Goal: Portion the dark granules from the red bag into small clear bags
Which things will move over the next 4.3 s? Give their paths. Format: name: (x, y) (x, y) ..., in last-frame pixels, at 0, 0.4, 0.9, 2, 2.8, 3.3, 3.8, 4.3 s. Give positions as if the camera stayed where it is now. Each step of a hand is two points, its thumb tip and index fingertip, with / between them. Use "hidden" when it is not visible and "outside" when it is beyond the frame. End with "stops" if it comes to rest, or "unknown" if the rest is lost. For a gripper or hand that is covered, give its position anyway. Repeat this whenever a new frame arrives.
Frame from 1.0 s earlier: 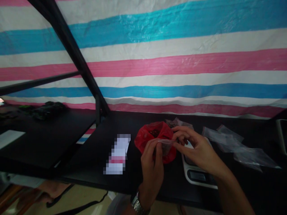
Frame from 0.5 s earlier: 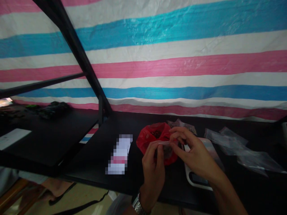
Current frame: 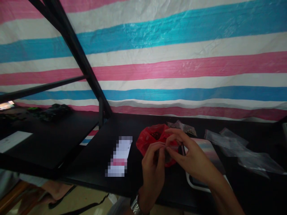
small clear zip bag: (167, 153) (179, 138) (182, 127) (184, 128) stops
small clear zip bag: hidden hidden hidden (189, 154) (167, 161) (166, 168) (160, 162) (145, 151)
left hand: (162, 147)/(167, 147) (158, 147)/(154, 136) (145, 149)/(148, 144) (193, 178)/(170, 141) (173, 166)/(166, 144) (163, 167)/(167, 152) (163, 159)/(163, 151) (151, 147)/(150, 144)
right hand: (168, 146)/(164, 134) (185, 129)/(186, 124) (191, 124)/(186, 122) (191, 154)/(191, 151) (167, 157)/(165, 154) (168, 164)/(161, 152) (160, 155)/(154, 149) (166, 146)/(165, 145)

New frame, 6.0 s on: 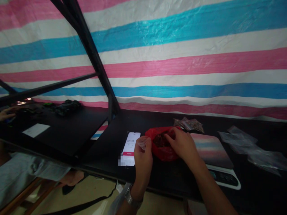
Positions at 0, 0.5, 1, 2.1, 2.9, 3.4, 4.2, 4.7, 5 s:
small clear zip bag: (143, 145) (145, 144) (146, 142) (144, 141) (157, 147) (156, 144) (159, 144) (157, 143) (148, 151)
small clear plastic scoop cup: hidden hidden hidden (161, 139) (172, 139) (162, 138) (161, 136) (166, 127) (165, 132)
left hand: (149, 137)/(147, 138) (152, 134)/(151, 138) (152, 135)/(150, 136) (150, 139)/(148, 138) (162, 142)/(161, 139) (162, 140)/(158, 137) (165, 142)/(158, 132) (162, 140)/(159, 134) (155, 141)/(152, 143)
right hand: (166, 134)/(168, 135) (159, 133)/(161, 136) (165, 137)/(162, 133) (161, 136)/(161, 137) (173, 136)/(173, 139) (166, 136)/(165, 135) (165, 140)/(162, 137) (169, 132)/(167, 126) (166, 133)/(164, 131)

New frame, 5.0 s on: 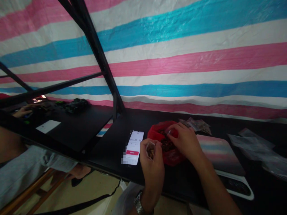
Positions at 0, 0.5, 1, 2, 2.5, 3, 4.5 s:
small clear zip bag: (151, 150) (146, 149) (149, 149) (166, 147) (163, 146) (154, 145) (159, 164)
small clear plastic scoop cup: (169, 132) (162, 140) (164, 139) (170, 138) (166, 142) (170, 134) (175, 144)
left hand: (159, 141)/(156, 143) (152, 141)/(149, 142) (154, 140)/(151, 141) (173, 143)/(169, 139) (172, 141)/(165, 136) (166, 139)/(160, 137) (167, 155)/(160, 151)
right hand: (170, 133)/(168, 131) (163, 139)/(162, 138) (166, 141)/(166, 143) (172, 140)/(171, 140) (167, 144)/(164, 141) (171, 135)/(170, 130) (176, 140)/(176, 143)

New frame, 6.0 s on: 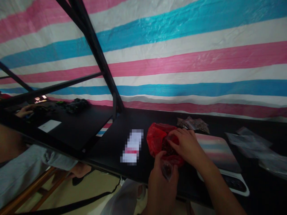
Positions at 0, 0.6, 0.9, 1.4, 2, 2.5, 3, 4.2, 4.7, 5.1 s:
small clear zip bag: (167, 170) (147, 155) (145, 153) (158, 155) (158, 150) (157, 151) (153, 157) (160, 145) (166, 145) (167, 146)
small clear plastic scoop cup: hidden hidden hidden (172, 142) (161, 148) (165, 139) (163, 142) hidden hidden hidden
left hand: (174, 164)/(166, 152) (157, 148)/(151, 144) (154, 145)/(148, 142) (163, 149)/(159, 145) (164, 147)/(159, 143) (164, 146)/(158, 143) (159, 148)/(156, 147) (163, 148)/(163, 140) (158, 144)/(166, 139) (156, 142)/(165, 142)
right hand: (170, 140)/(168, 138) (165, 146)/(163, 145) (164, 149)/(163, 151) (174, 139)/(172, 141) (161, 153)/(159, 150) (168, 142)/(166, 136) (166, 141)/(167, 139) (171, 136)/(168, 138) (173, 136)/(169, 139) (173, 137)/(168, 138)

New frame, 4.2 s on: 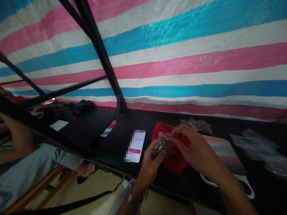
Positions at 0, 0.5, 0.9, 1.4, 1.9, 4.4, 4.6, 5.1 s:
small clear zip bag: (162, 145) (168, 145) (170, 146) (213, 136) (220, 152) (201, 155) (186, 155) (181, 152)
left hand: (165, 148)/(166, 140) (160, 143)/(168, 139) (158, 142)/(167, 142) (163, 153)/(164, 145) (153, 142)/(151, 142) (191, 149)/(187, 145) (177, 150)/(178, 150) (175, 144)/(180, 148)
right hand: (173, 137)/(170, 138) (175, 136)/(171, 139) (176, 138)/(170, 138) (220, 130)/(216, 130) (229, 137)/(226, 135) (197, 135)/(194, 137) (178, 134)/(176, 133) (172, 137)/(170, 136)

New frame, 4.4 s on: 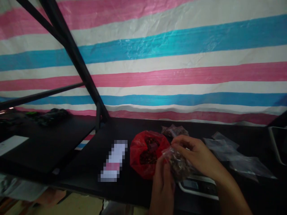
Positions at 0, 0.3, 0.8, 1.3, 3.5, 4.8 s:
small clear zip bag: (178, 163) (166, 164) (162, 162) (169, 160) (190, 156) (159, 156)
left hand: (167, 159)/(167, 153) (156, 161)/(160, 159) (154, 155)/(162, 156) (159, 162)/(161, 155) unknown
right hand: (172, 144)/(171, 146) (157, 145)/(155, 142) (151, 147)/(150, 146) (164, 152)/(163, 147) (196, 143)/(196, 148) (160, 147)/(164, 140)

